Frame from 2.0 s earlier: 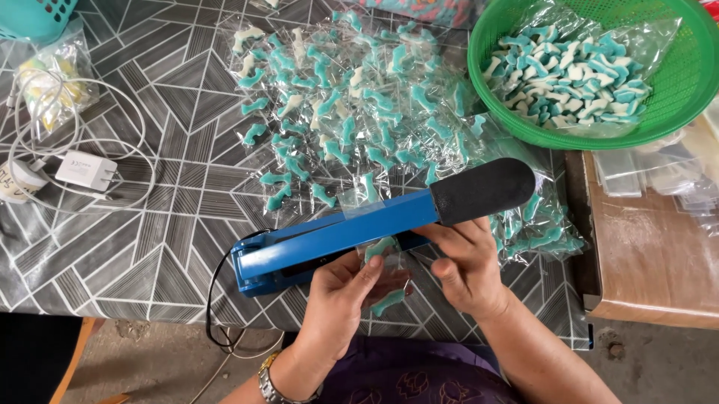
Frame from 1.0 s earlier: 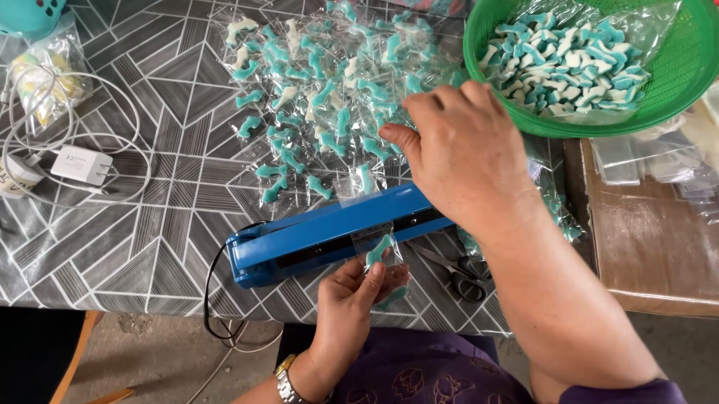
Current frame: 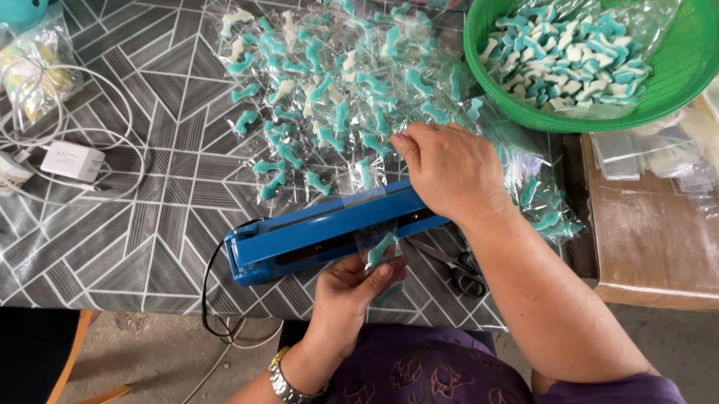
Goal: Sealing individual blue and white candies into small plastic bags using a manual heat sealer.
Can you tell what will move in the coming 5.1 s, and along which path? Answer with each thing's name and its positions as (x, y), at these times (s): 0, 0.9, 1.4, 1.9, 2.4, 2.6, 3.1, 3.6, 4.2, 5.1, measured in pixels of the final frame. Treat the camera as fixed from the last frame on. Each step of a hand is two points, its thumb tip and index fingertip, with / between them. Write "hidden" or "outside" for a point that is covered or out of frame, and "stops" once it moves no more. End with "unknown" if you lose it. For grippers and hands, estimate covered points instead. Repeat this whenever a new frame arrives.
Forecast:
left hand: (389, 269)/(396, 256) (389, 267)/(396, 262) (389, 268)/(395, 258) (387, 270)/(393, 252) (390, 273)/(395, 254) (391, 272)/(395, 252) (389, 273)/(391, 250) (383, 262)/(385, 231) (406, 293)/(388, 234) (394, 257)/(402, 246)
right hand: (399, 146)/(406, 140) (402, 148)/(412, 147) (409, 133)/(428, 144) (438, 222)/(456, 191) (382, 281)/(368, 211) (380, 287)/(358, 217) (383, 286)/(354, 222) (455, 257)/(425, 220) (410, 267)/(403, 257) (604, 66)/(607, 56)

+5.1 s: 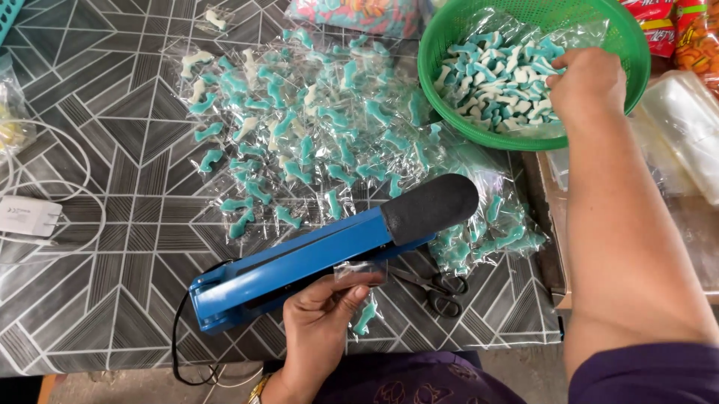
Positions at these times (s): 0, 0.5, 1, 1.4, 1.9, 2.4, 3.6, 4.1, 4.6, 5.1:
blue heat sealer with black handle: (312, 256) (312, 256) (312, 256) (312, 256) (312, 256) (312, 256) (312, 256) (264, 254) (257, 253) (257, 253)
clear plastic sleeve with candies: (363, 299) (368, 300) (367, 317) (370, 316) (367, 319) (374, 330) (378, 324) (367, 318) (363, 326) (357, 327)
blue and white dolphin candy: hidden hidden (441, 283) (396, 280) (374, 294) (366, 306) (385, 292) (356, 279) (334, 294) (345, 276)
large clear bag of wrapped candies: (489, 211) (489, 211) (489, 211) (489, 211) (489, 211) (489, 211) (460, 206) (425, 196) (435, 206) (420, 202)
left hand: (364, 290)/(371, 278) (360, 290)/(369, 281) (368, 300)/(377, 284) (371, 305)/(374, 276) (369, 310)/(364, 278) (371, 314)/(349, 275) (382, 299)/(391, 278) (356, 284)/(357, 267) (336, 296)/(338, 277) (343, 285)/(344, 264)
right hand: (550, 83)/(552, 73) (545, 88)/(545, 90) (468, 295)/(459, 277) (426, 294)/(406, 283) (382, 309)/(378, 305) (384, 308)/(384, 300) (426, 234)/(424, 168) (389, 224)/(381, 157) (398, 230)/(401, 167) (381, 227)/(379, 165)

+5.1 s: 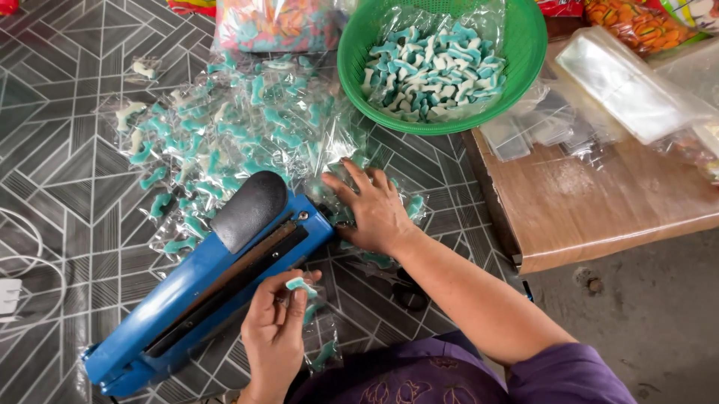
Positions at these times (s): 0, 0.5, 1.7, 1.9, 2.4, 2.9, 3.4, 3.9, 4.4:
clear plastic sleeve with candies: (320, 333) (323, 337) (325, 335) (330, 335) (322, 330) (331, 325) (332, 324) (324, 318) (309, 310)
blue and white dolphin candy: (301, 287) (315, 305) (308, 297) (325, 294) (309, 288) (324, 292) (339, 297) (317, 300) (296, 300)
green plastic basket of candies: (442, 57) (442, 57) (476, 118) stops
left hand: (300, 296)/(299, 276) (313, 311)/(320, 292) (308, 305)/(308, 278) (326, 305)/(304, 268) (323, 299)/(297, 270) (319, 294)/(312, 283) (347, 314)/(325, 275) (306, 302)/(313, 294) (279, 302)/(280, 304)
right hand: (339, 233)/(323, 175) (384, 194)/(377, 169) (483, 221)/(480, 193) (418, 290)/(413, 249) (322, 298)/(312, 282) (320, 299)/(317, 285) (339, 291)/(332, 295) (329, 295)/(321, 259) (306, 281)/(307, 252)

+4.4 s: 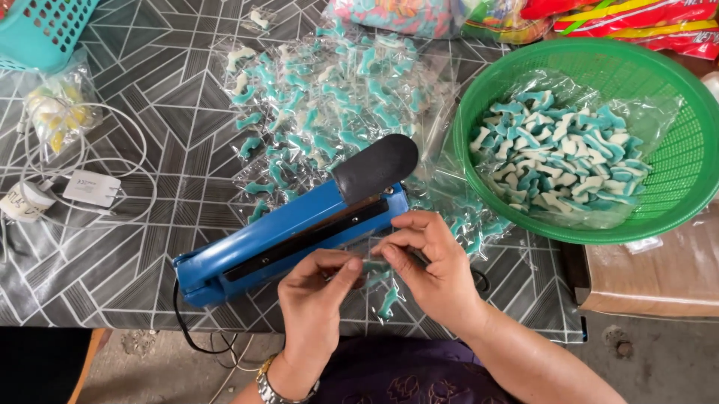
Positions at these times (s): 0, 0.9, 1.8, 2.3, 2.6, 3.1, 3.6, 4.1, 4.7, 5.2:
clear plastic sleeve with candies: (384, 278) (351, 275) (353, 284) (351, 276) stops
blue and white dolphin candy: (374, 266) (338, 246) stops
left hand: (357, 263)/(357, 265) (342, 253)/(349, 263) (342, 258)/(351, 264) (341, 260)/(351, 254) (341, 260)/(350, 256) (341, 260)/(348, 255) (351, 263)/(352, 250) (351, 264)/(353, 250) (352, 263)/(359, 254) (347, 255)/(359, 257)
right hand: (389, 251)/(395, 224) (355, 219)/(349, 226) (336, 295)/(318, 226) (282, 177)/(306, 138) (312, 152)/(342, 125) (331, 156)/(341, 135) (335, 153)/(339, 143) (336, 154)/(341, 154) (338, 154)/(350, 161) (337, 154)/(354, 166)

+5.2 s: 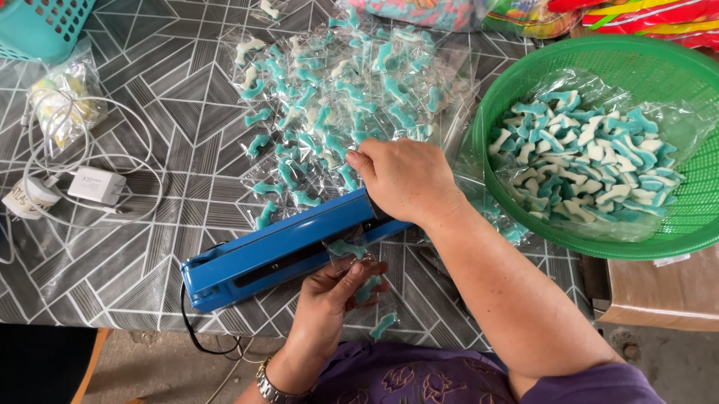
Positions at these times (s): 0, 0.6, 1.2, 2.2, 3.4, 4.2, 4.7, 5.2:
clear plastic sleeve with candies: (366, 284) (365, 285) (368, 284) (363, 301) (367, 295) (383, 295) (386, 288) (377, 289)
blue and white dolphin candy: (347, 249) (347, 249) (348, 251) (336, 252) (353, 264) (377, 288) (377, 283) (361, 265)
left hand: (361, 264)/(372, 265) (366, 263)/(374, 264) (360, 261)/(372, 262) (353, 260)/(356, 284) (365, 279)/(377, 269) (355, 283)/(359, 272) (352, 279)/(358, 268) (365, 281)/(369, 286)
right hand: (352, 158)/(369, 169) (353, 156)/(368, 165) (432, 217)/(417, 148) (335, 296)/(318, 235) (360, 250)/(356, 244) (410, 257)/(421, 227) (392, 265)/(405, 228) (376, 243)/(388, 221)

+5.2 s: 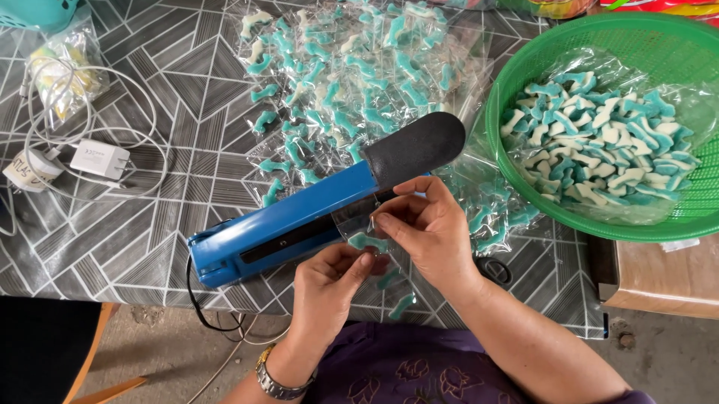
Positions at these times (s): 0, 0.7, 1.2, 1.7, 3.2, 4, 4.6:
clear plastic sleeve with candies: (383, 265) (367, 264) (367, 263) (369, 262) (369, 263) (366, 268) (382, 277)
blue and white dolphin candy: (367, 241) (352, 233) (350, 229) (349, 229) (352, 228) (357, 240) (384, 263)
left hand: (371, 257)/(375, 263) (349, 240)/(361, 250) (348, 236)/(358, 246) (365, 257)/(362, 239) (359, 239)/(378, 253) (364, 254)/(381, 252) (390, 279)/(404, 270)

